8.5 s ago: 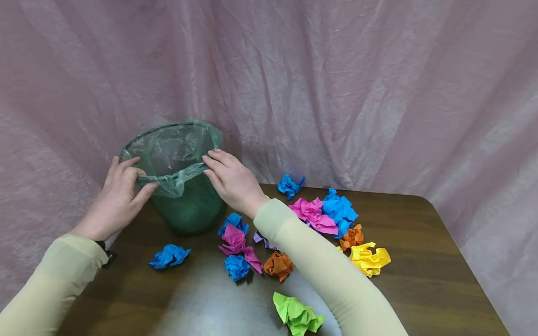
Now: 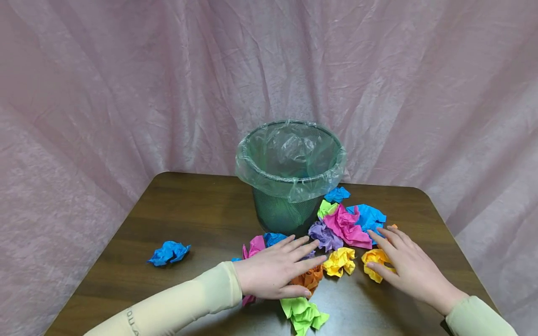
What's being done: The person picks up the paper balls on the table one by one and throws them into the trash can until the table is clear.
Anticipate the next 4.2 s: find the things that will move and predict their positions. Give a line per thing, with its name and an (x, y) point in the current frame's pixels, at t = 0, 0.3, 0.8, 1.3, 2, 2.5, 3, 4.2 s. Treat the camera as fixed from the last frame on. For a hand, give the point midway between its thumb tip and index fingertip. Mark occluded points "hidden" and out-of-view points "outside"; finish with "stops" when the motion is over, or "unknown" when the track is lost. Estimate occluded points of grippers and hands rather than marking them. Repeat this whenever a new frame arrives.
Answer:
yellow paper ball: (376, 264) (376, 264) (372, 270) (372, 272) (373, 271) (376, 263) (381, 245) (387, 195)
left hand: (315, 274) (336, 279) unknown
right hand: (364, 247) (363, 255) (358, 265) (360, 270) (362, 268) (366, 262) (372, 245) (378, 197)

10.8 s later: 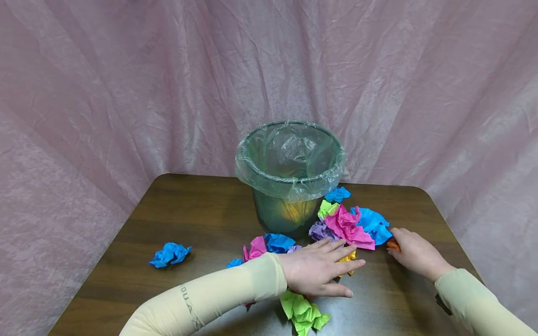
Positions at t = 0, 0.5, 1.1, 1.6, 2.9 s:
small orange paper ball: (392, 245) (394, 246) (398, 247) (400, 244) (396, 211)
right hand: (383, 246) (388, 250) (390, 245) (392, 240) (385, 210)

